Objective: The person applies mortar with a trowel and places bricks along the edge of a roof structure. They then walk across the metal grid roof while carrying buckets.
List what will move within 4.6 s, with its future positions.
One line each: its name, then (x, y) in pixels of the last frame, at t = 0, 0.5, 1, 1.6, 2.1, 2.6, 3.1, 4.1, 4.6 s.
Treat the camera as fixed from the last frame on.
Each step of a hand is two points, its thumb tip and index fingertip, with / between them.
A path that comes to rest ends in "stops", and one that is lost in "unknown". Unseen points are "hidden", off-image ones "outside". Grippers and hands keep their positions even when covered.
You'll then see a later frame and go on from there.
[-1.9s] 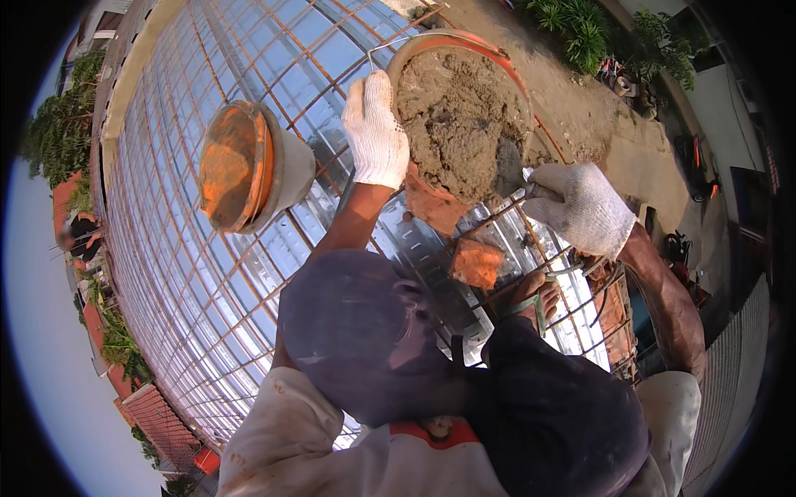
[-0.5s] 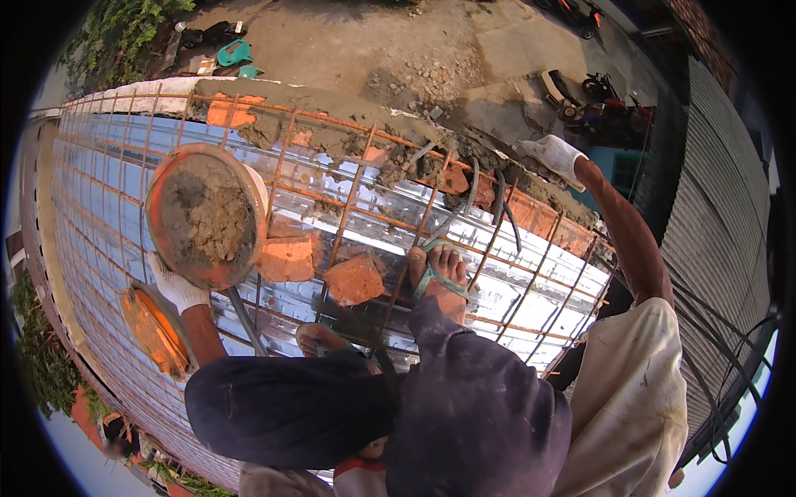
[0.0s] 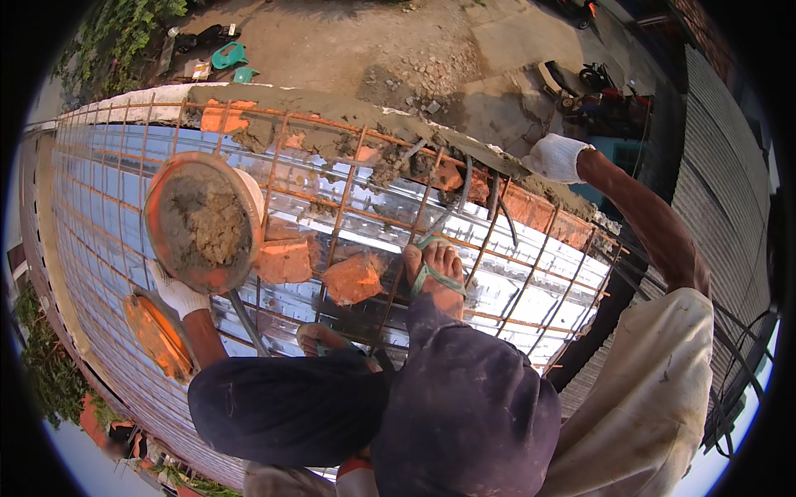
orange bucket of mortar: (205, 222) (204, 220) (227, 193) (223, 204) (229, 200) (214, 205) (195, 219) stops
trowel: (504, 157) (523, 139) (298, 158) (271, 144) (262, 216) (328, 232) (559, 143) (528, 170) (528, 175)
left hand: (151, 261)/(166, 242) (151, 260)/(162, 243) (155, 228)/(168, 216) (160, 230)/(171, 226) (157, 227)/(172, 218) (146, 248)/(156, 231) (147, 255)/(160, 240) stops
right hand: (530, 165)/(540, 164) (571, 163)/(575, 161) (388, 170)/(392, 152) (355, 143)/(339, 123) (309, 213)/(304, 196) (385, 272)/(383, 242) (580, 204)/(583, 193) (564, 210)/(563, 204) (564, 213)/(561, 203)

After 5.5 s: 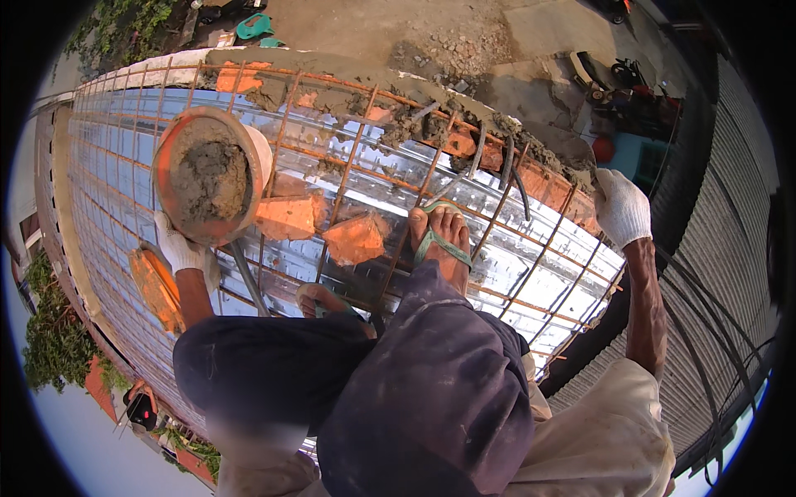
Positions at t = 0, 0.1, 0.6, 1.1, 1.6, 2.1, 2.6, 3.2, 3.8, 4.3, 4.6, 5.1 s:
orange bucket of mortar: (210, 175) (212, 176) (202, 186) (249, 155) (253, 164) (207, 182) (213, 172) (204, 188) (210, 175) stops
trowel: (570, 149) (583, 143) (583, 160) (584, 159) (576, 160) (581, 150) (387, 55) (196, 175) (311, 149) (370, 139) (394, 180) (402, 168)
stack of empty buckets: (158, 287) (158, 287) (158, 287) (158, 287) (158, 287) (158, 287) (158, 287) (158, 287) (158, 287) (158, 287) (158, 287) (161, 303)
left hand: (157, 213)/(174, 199) (158, 209)/(176, 196) (150, 227)/(167, 223) (393, 209)/(418, 211) (396, 213)/(423, 230) (155, 220)/(172, 209) (169, 206)/(184, 184) (175, 202)/(187, 185) (179, 198)/(191, 181) (223, 251)/(232, 241) (230, 274)/(240, 261) (179, 321)/(189, 293)
right hand: (600, 189)/(601, 179) (603, 187)/(604, 176) (560, 199)/(572, 199) (564, 195)/(575, 195) (562, 190)/(571, 192) (564, 190)/(575, 191) (440, 133)/(450, 118) (237, 166)/(225, 157) (358, 209)/(371, 197) (396, 204)/(402, 198) (427, 232)/(433, 223) (423, 205)/(430, 195)

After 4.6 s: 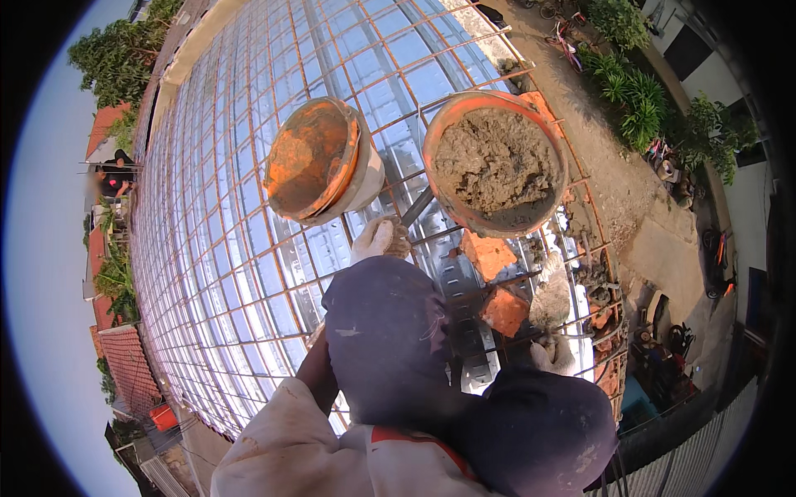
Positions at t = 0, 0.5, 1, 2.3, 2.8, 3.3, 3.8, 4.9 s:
trowel: (551, 298) (560, 295) (558, 295) (554, 292) (557, 294) (556, 293) (560, 291) (566, 291)
stack of empty buckets: (322, 160) (313, 165) (222, 211) (226, 241) stops
grey pipe: (418, 206) (418, 206) (418, 206) (339, 202) (324, 236) stops
broken brick piece: (488, 253) (488, 253) (488, 253) (488, 253) (488, 253) (488, 253) (477, 291) (520, 317)
left hand: (385, 221)/(395, 219) (294, 195)/(321, 184) (233, 239)/(237, 229) (348, 217)/(337, 217) (365, 220)/(343, 207) (472, 235)/(454, 229) (463, 278)/(464, 263) (504, 319)/(507, 277)
right hand: (537, 348)/(542, 345) (548, 329)/(553, 326) (546, 331)/(551, 327) (538, 338)/(541, 338) (539, 341)/(540, 340) (539, 337)/(539, 339) (543, 335)/(543, 337) (546, 328)/(550, 323)

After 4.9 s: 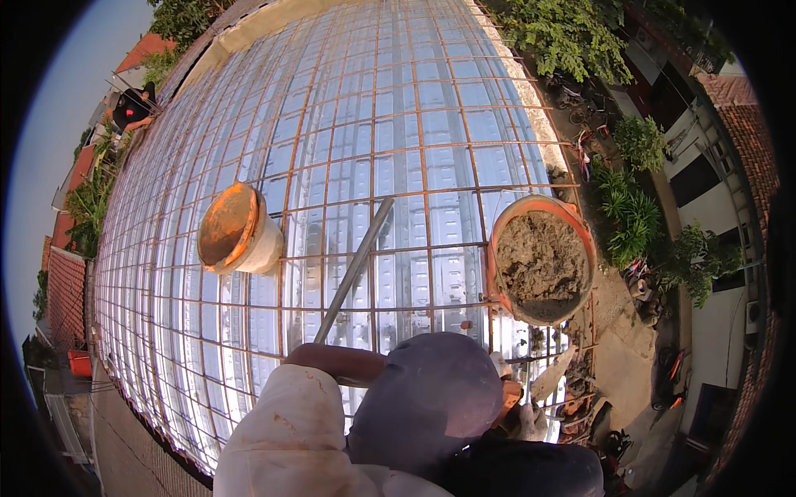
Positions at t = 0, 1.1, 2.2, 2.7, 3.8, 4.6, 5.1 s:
orange bucket of mortar: (541, 260) (541, 260) (540, 257) (530, 230) (496, 140) (498, 136) (497, 132)
trowel: (550, 378) (518, 379) (613, 272) (605, 242) (532, 287) (551, 157) (498, 169)
broken brick piece: (510, 393) (337, 173) (330, 177) stops
left hand: (498, 391)/(506, 355) (320, 162)/(326, 172) (514, 194)/(503, 216) (488, 150)/(488, 178) (455, 88)/(452, 106) (468, 92)/(465, 109) (450, 95)/(445, 113)
right hand: (526, 406)/(528, 402) (496, 432)/(501, 427) (576, 308)/(586, 318) (579, 271)/(579, 276) (531, 327)/(530, 331) (578, 192)/(589, 189) (509, 192)/(520, 194)

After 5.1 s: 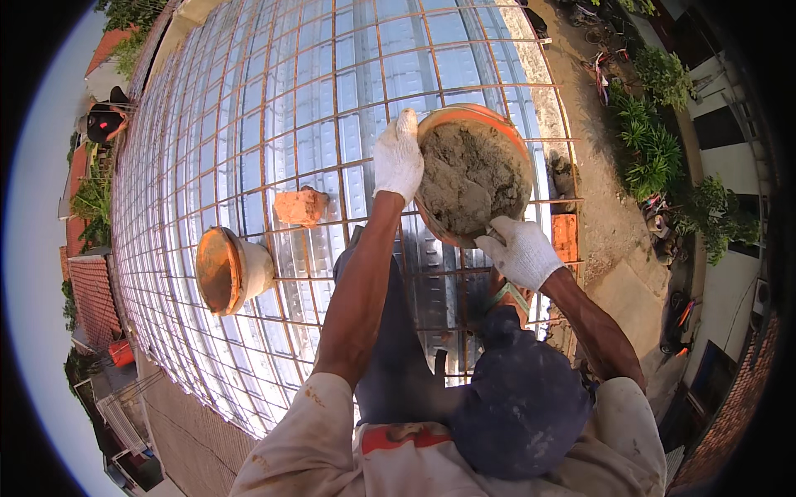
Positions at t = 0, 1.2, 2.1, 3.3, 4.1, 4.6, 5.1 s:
trowel: (475, 207) (482, 174) (478, 215) (601, 161) (519, 190) (498, 195) (489, 207)
left hand: (413, 115)/(412, 127) (413, 138)/(414, 118) (418, 136)/(410, 123) (386, 117)/(392, 141) (426, 141)/(429, 118) (422, 127)/(420, 118) (429, 134)/(426, 115)
right hand: (485, 243)/(500, 239) (527, 230)/(540, 223) (501, 250)/(515, 250) (610, 177)/(605, 188) (537, 182)/(543, 178) (534, 252)/(540, 229) (521, 239)/(528, 235)

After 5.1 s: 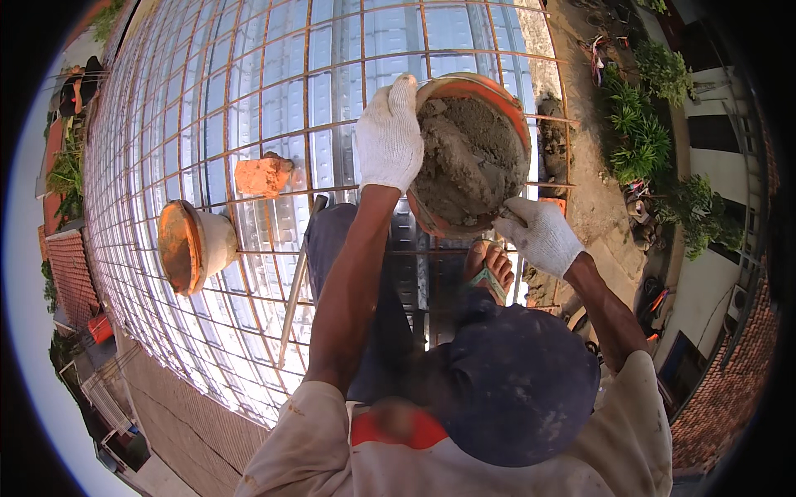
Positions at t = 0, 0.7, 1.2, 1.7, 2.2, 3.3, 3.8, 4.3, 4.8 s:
orange bucket of mortar: (468, 155) (459, 152) (464, 158) (465, 156) (455, 149) (462, 144) (417, 137) stops
trowel: (470, 186) (475, 193) (464, 201) (463, 200) (532, 145) (606, 98) (426, 141) (446, 159) (446, 159)
broken brick piece: (261, 175) (261, 175) (261, 175) (261, 175) (261, 175) (261, 175) (261, 175) (274, 170) (272, 162)
left hand: (406, 101)/(405, 78) (410, 99)/(412, 81) (403, 125)/(406, 87) (389, 120)/(394, 87) (368, 121)/(377, 89) (372, 115)/(376, 93) (340, 89)/(352, 109) (273, 152)/(259, 169) (271, 159)/(249, 177)
right hand: (504, 226)/(512, 221) (514, 240)/(522, 235) (481, 228)/(491, 218) (484, 247)/(495, 238) (554, 204)/(557, 199) (623, 138)/(611, 146) (461, 197)/(456, 180) (527, 195)/(532, 167) (517, 199)/(523, 175)

